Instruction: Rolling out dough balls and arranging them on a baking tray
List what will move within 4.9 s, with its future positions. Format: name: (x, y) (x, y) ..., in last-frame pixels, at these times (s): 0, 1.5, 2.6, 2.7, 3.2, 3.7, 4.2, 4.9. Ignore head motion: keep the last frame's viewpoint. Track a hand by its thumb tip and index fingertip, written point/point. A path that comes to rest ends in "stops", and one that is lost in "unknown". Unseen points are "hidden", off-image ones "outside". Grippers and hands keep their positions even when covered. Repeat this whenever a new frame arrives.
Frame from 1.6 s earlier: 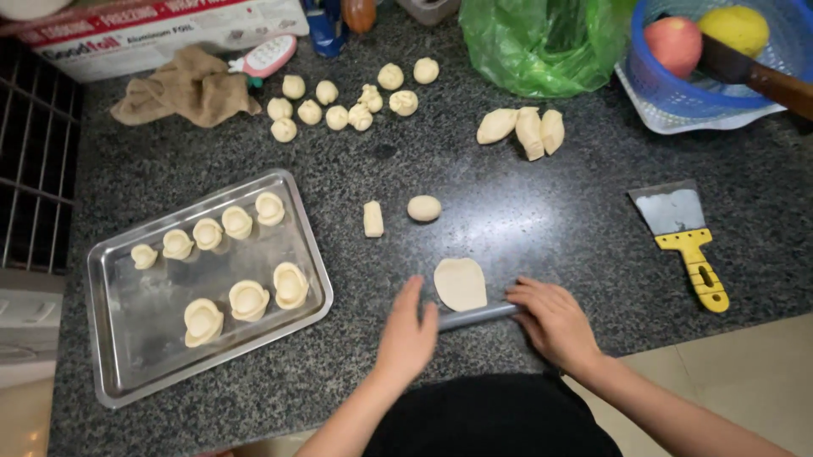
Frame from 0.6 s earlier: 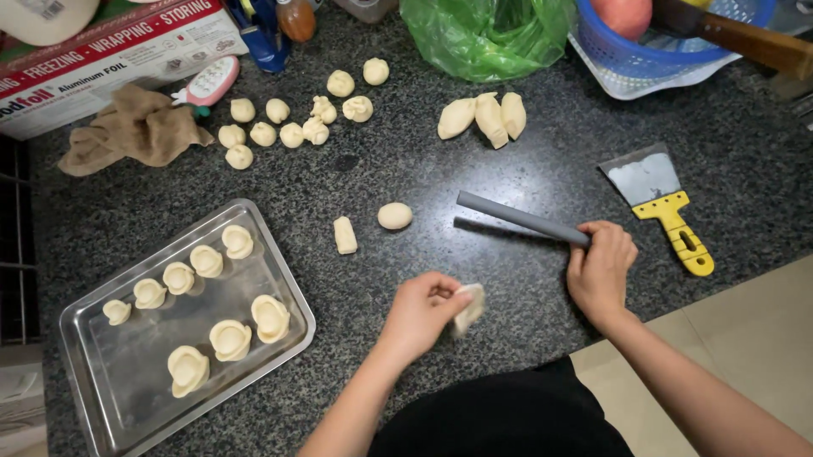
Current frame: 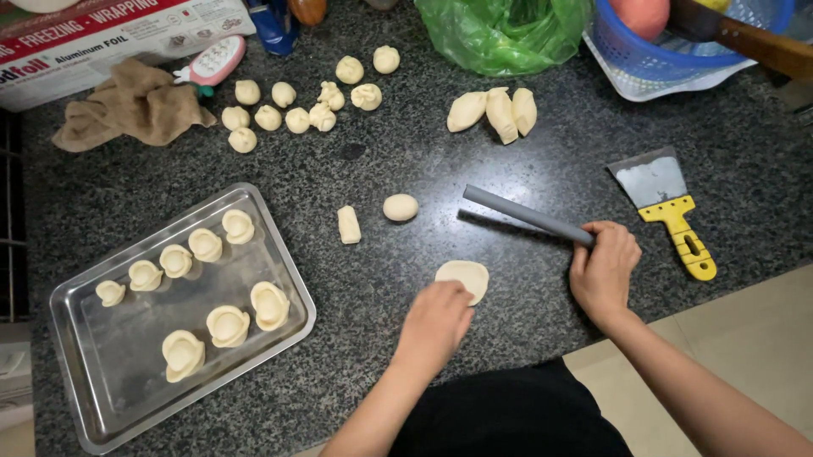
gray rolling pin: (536, 217) (460, 259) (518, 228) (545, 191) (545, 191) (549, 191) stops
yellow-handled scraper: (667, 211) (667, 211) (667, 211) (667, 211) (667, 211) (667, 211) (666, 210) (606, 185)
left hand: (470, 311)/(471, 298) (430, 213)/(392, 171) (433, 253)/(438, 240) (459, 272)/(455, 247) (460, 273)/(461, 268) (434, 274)/(431, 264) (476, 315)/(476, 270) (449, 316)/(455, 296)
right hand: (580, 245)/(588, 233) (479, 212)/(505, 180) (575, 244)/(574, 232) (584, 233)/(590, 216) (585, 230)/(604, 207) (586, 229)/(601, 208) (659, 230)/(691, 215) (642, 203)/(651, 181)

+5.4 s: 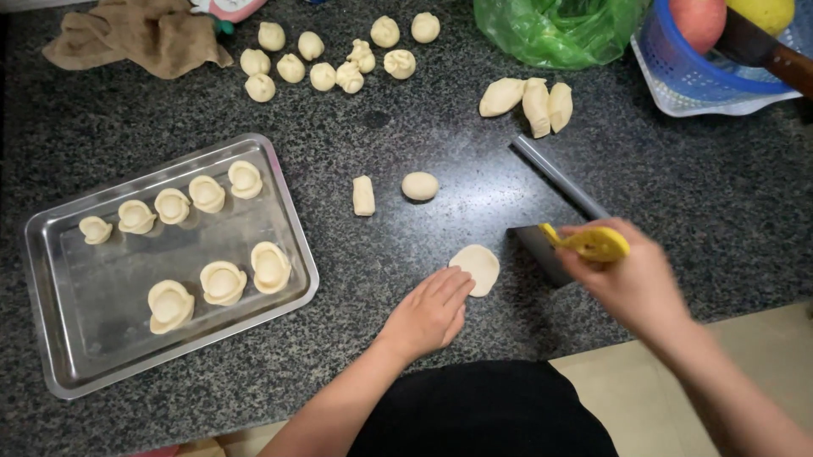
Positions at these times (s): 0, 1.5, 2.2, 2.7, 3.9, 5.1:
yellow-handled scraper: (561, 241) (477, 267) (589, 283) (554, 269) stops
flat dough piece: (475, 270) (475, 270) (475, 270) (475, 277) (464, 224) (440, 190)
left hand: (462, 307)/(472, 283) (460, 305)/(465, 280) (449, 282)/(451, 267) (462, 275)/(451, 271) (446, 235)/(449, 239) (430, 207)/(438, 210)
right hand: (564, 263)/(571, 240) (490, 279)/(478, 268) (599, 297)/(577, 261) (555, 284)/(543, 250) (476, 207)/(478, 208) (434, 166)/(436, 168)

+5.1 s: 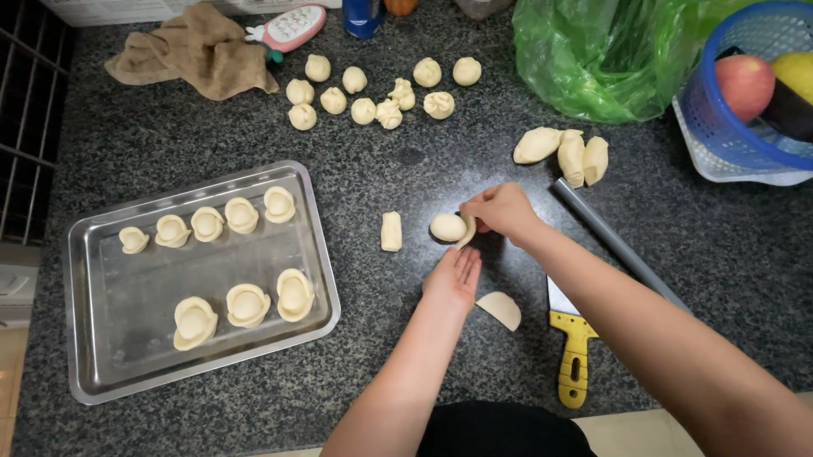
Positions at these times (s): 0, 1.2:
left hand: (455, 245)/(462, 248) (442, 232)/(443, 240)
right hand: (465, 209)/(466, 210) (464, 217)/(450, 201)

